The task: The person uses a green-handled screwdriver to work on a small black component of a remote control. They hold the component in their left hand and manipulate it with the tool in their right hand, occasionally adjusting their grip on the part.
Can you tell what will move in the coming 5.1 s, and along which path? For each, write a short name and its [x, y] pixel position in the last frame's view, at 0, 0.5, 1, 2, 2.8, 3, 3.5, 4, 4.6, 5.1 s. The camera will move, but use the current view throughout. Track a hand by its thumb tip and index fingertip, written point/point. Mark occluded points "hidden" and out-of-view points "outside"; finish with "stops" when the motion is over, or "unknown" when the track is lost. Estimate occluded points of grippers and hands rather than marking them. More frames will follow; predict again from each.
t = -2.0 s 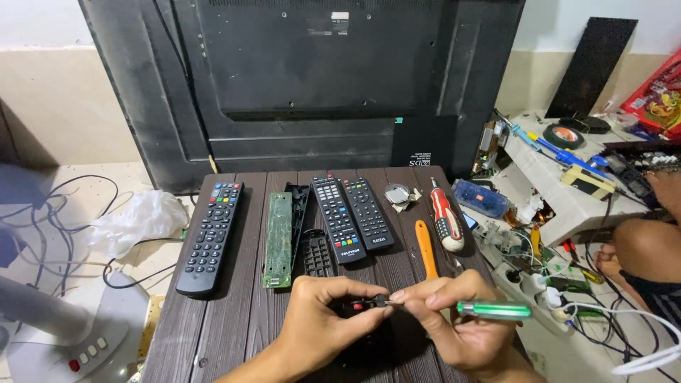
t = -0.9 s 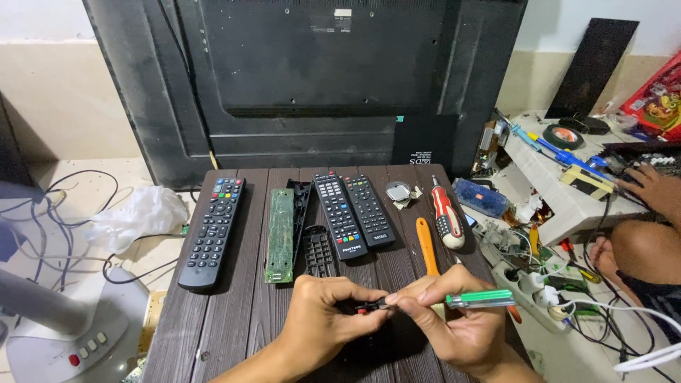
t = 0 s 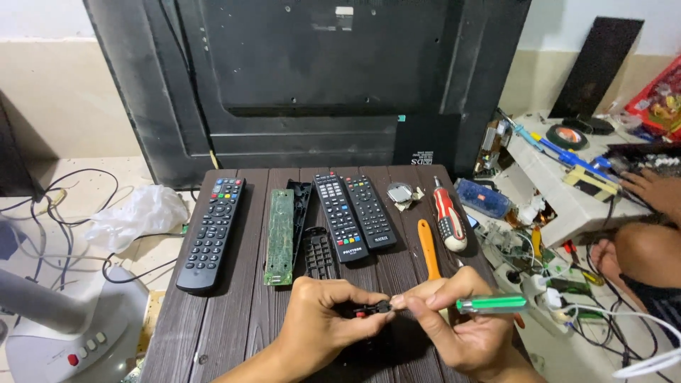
green-handled screwdriver: [465, 305] [466, 305] [452, 313] [454, 314] [463, 307] [454, 310] [466, 306] [433, 303] [416, 307] [428, 322]
black rubber keypad with red button: [364, 310] [364, 311] [361, 311] [361, 314] [363, 314] [363, 316] [363, 313] [352, 290] [366, 296] [366, 291]
left hand: [391, 316]/[387, 299] [392, 318]/[387, 300] [388, 315]/[386, 302] [390, 320]/[387, 304] [390, 320]/[387, 305] [392, 322]/[386, 308] [390, 317]/[386, 304] [384, 305]/[373, 264] [385, 304]/[381, 289] [381, 296]/[380, 285]
right hand: [413, 302]/[434, 306] [414, 303]/[434, 305] [402, 311]/[421, 313] [402, 310]/[421, 312] [410, 302]/[432, 306] [404, 308]/[423, 309] [413, 298]/[435, 303] [428, 293]/[391, 286] [406, 274]/[403, 294] [395, 288]/[400, 289]

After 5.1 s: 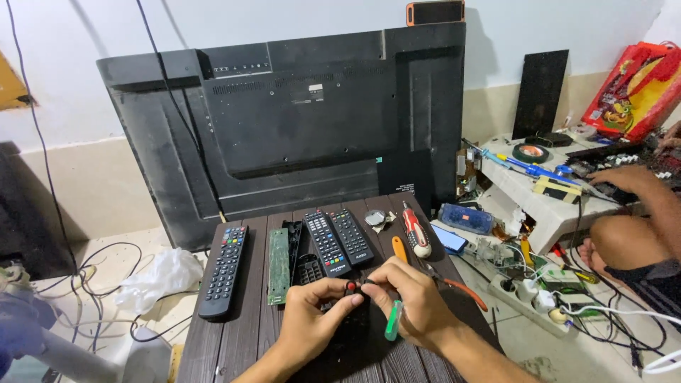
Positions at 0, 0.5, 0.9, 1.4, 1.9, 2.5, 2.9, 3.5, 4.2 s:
green-handled screwdriver: [396, 311] [406, 310] [416, 310] [410, 316] [407, 313] stops
black rubber keypad with red button: [346, 295] [353, 298] [358, 304] stops
left hand: [360, 299]/[359, 291] [363, 306]/[360, 297] [367, 313]/[364, 298] [369, 315]/[362, 305] [367, 312]/[360, 306] [371, 315]/[364, 305] [366, 307]/[359, 299] [367, 314]/[362, 307] [369, 312]/[362, 308]
right hand: [366, 287]/[371, 289] [381, 279]/[380, 298] [381, 286]/[377, 272] [371, 291]/[369, 282] [368, 291]/[363, 285] [368, 294]/[365, 292] [368, 291]/[377, 290] [362, 305]/[362, 292] [361, 308]/[365, 297]

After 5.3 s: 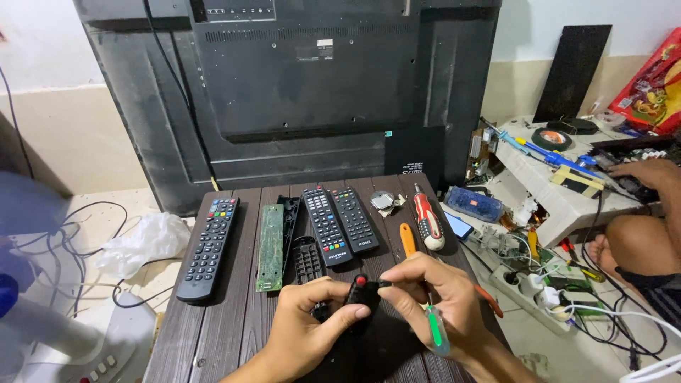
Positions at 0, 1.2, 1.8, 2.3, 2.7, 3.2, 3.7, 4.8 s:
green-handled screwdriver: [433, 317] [409, 334] [418, 322] [424, 323] [446, 306] [456, 301] [424, 311] [408, 332]
black rubber keypad with red button: [360, 295] [334, 303] [334, 297] [360, 299] [386, 286] [386, 284] [377, 292] [342, 304]
left hand: [367, 310]/[363, 301] [354, 297]/[354, 310] [331, 294]/[333, 292] [363, 340]/[365, 292] [386, 331]/[383, 338] [380, 331]/[350, 326] [379, 328]/[372, 265] [364, 310]/[361, 292]
right hand: [384, 289]/[386, 284] [364, 310]/[363, 295] [378, 289]/[381, 286] [388, 281]/[392, 271] [421, 262]/[417, 260] [431, 258]/[423, 280] [398, 270]/[414, 300] [364, 304]/[358, 290]

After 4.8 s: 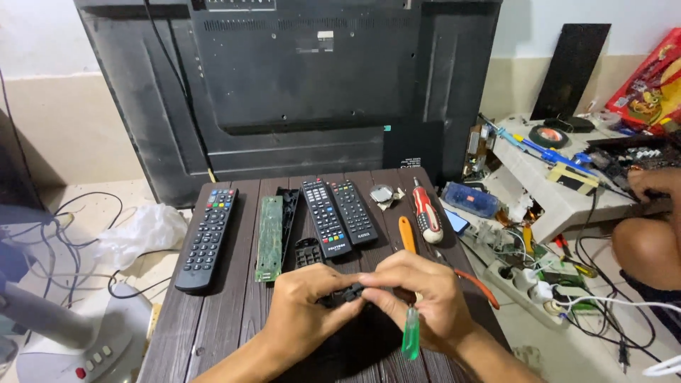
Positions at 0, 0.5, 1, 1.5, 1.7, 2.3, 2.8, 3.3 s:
green-handled screwdriver: [412, 321] [397, 283] [402, 293] [407, 265] [445, 269] [436, 284] [419, 269] [423, 259]
black rubber keypad with red button: [346, 294] [350, 292] [347, 292] [347, 290] [347, 286] [347, 285] [348, 286] [348, 279]
right hand: [367, 293]/[362, 280] [372, 282]/[363, 285] [367, 283]/[364, 276] [388, 263]/[370, 259] [423, 252]/[385, 271] [373, 279]/[372, 270] [371, 277]/[386, 280] [373, 271]/[387, 272]

